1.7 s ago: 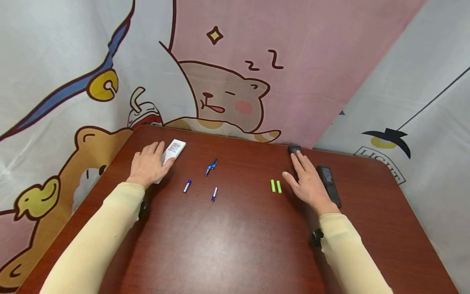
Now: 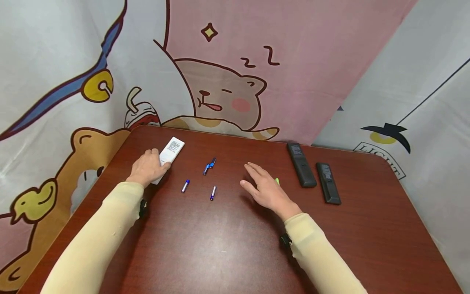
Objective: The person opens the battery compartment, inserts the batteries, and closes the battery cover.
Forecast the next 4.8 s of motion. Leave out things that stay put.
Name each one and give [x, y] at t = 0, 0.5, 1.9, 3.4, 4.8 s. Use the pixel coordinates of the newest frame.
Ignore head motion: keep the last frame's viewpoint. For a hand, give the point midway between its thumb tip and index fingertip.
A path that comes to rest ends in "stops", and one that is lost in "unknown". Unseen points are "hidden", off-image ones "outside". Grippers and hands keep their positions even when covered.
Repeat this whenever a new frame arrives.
white remote control: [168, 158] [170, 159] [188, 152] [201, 149] [207, 150]
white battery cover: hidden hidden [185, 168] [199, 167] [202, 167]
left hand: [166, 160] [170, 161] [191, 149] [205, 145] [210, 145]
right hand: [249, 174] [246, 173] [232, 168] [211, 160] [213, 161]

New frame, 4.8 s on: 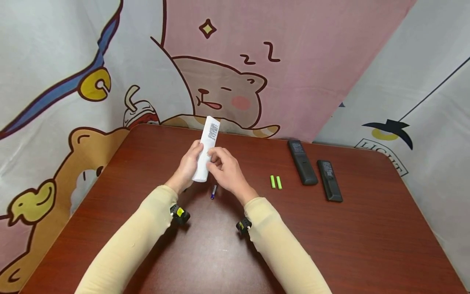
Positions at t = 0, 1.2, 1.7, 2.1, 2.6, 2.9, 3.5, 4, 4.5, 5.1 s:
white remote control: [206, 149] [204, 147] [202, 147] [199, 147] [194, 147] [192, 147] [188, 148] stops
white battery cover: [202, 167] [208, 166] [215, 165] [224, 168] [233, 174] [237, 179] [240, 184] stops
left hand: [210, 144] [207, 143] [205, 143] [203, 142] [197, 142] [195, 142] [191, 143] stops
right hand: [213, 160] [220, 159] [228, 158] [235, 161] [242, 166] [244, 170] [246, 176] stops

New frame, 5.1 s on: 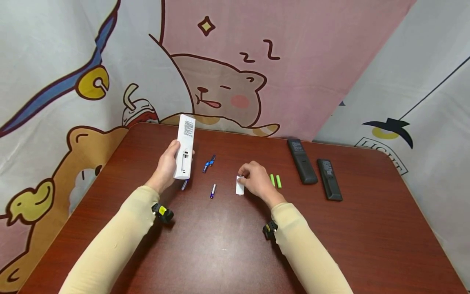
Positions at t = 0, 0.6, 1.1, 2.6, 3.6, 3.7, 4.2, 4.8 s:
white remote control: [185, 147] [186, 148] [187, 149] [188, 148] [192, 150] [192, 150] [194, 151] [197, 152]
blue and silver battery: [213, 191] [213, 191] [213, 191] [212, 194] [212, 184] [213, 181] [213, 174] [211, 172]
left hand: [188, 142] [189, 143] [189, 144] [191, 143] [195, 145] [195, 145] [197, 146] [201, 147]
right hand: [244, 178] [233, 182] [226, 187] [218, 195] [215, 183] [216, 181] [217, 176] [214, 169]

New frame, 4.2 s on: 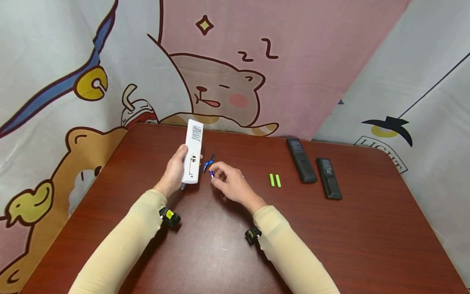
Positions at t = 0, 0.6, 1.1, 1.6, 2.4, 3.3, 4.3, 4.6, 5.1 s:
white remote control: [193, 151] [196, 151] [199, 152] [203, 152] [206, 152] [205, 150] [203, 150] [199, 149] [192, 147]
blue and silver battery: [212, 174] [210, 172] [206, 169] [205, 167] [204, 167] [202, 166] [202, 164] [198, 164] [191, 162]
left hand: [196, 146] [200, 147] [203, 147] [206, 149] [209, 149] [208, 146] [206, 145] [202, 144] [195, 141]
right hand: [216, 176] [214, 169] [212, 166] [212, 165] [210, 163] [207, 164] [208, 163] [210, 164] [209, 173]

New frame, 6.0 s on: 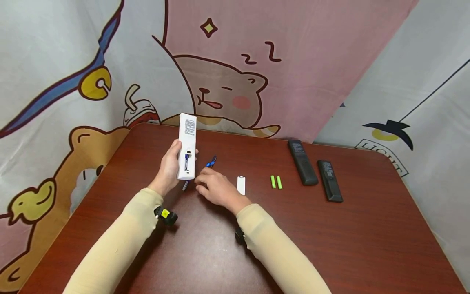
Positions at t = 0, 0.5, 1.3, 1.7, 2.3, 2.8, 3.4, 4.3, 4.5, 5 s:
blue and silver battery: [185, 185] [185, 185] [191, 194] [195, 195] [198, 193] [202, 187] [208, 179] [211, 176] [210, 173] [208, 169]
right hand: [200, 185] [193, 190] [196, 195] [200, 197] [203, 194] [206, 188] [213, 181] [217, 175] [218, 173] [217, 171]

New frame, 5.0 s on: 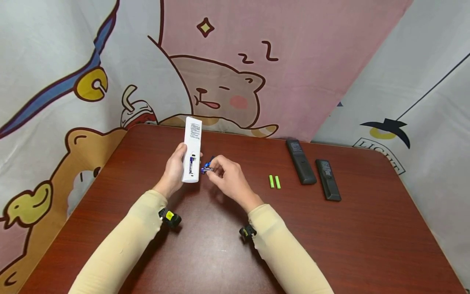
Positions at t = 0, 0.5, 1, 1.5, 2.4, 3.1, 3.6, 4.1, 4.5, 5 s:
right hand: [215, 171] [214, 170] [216, 167] [208, 165] [203, 171] [201, 176] [203, 172] stops

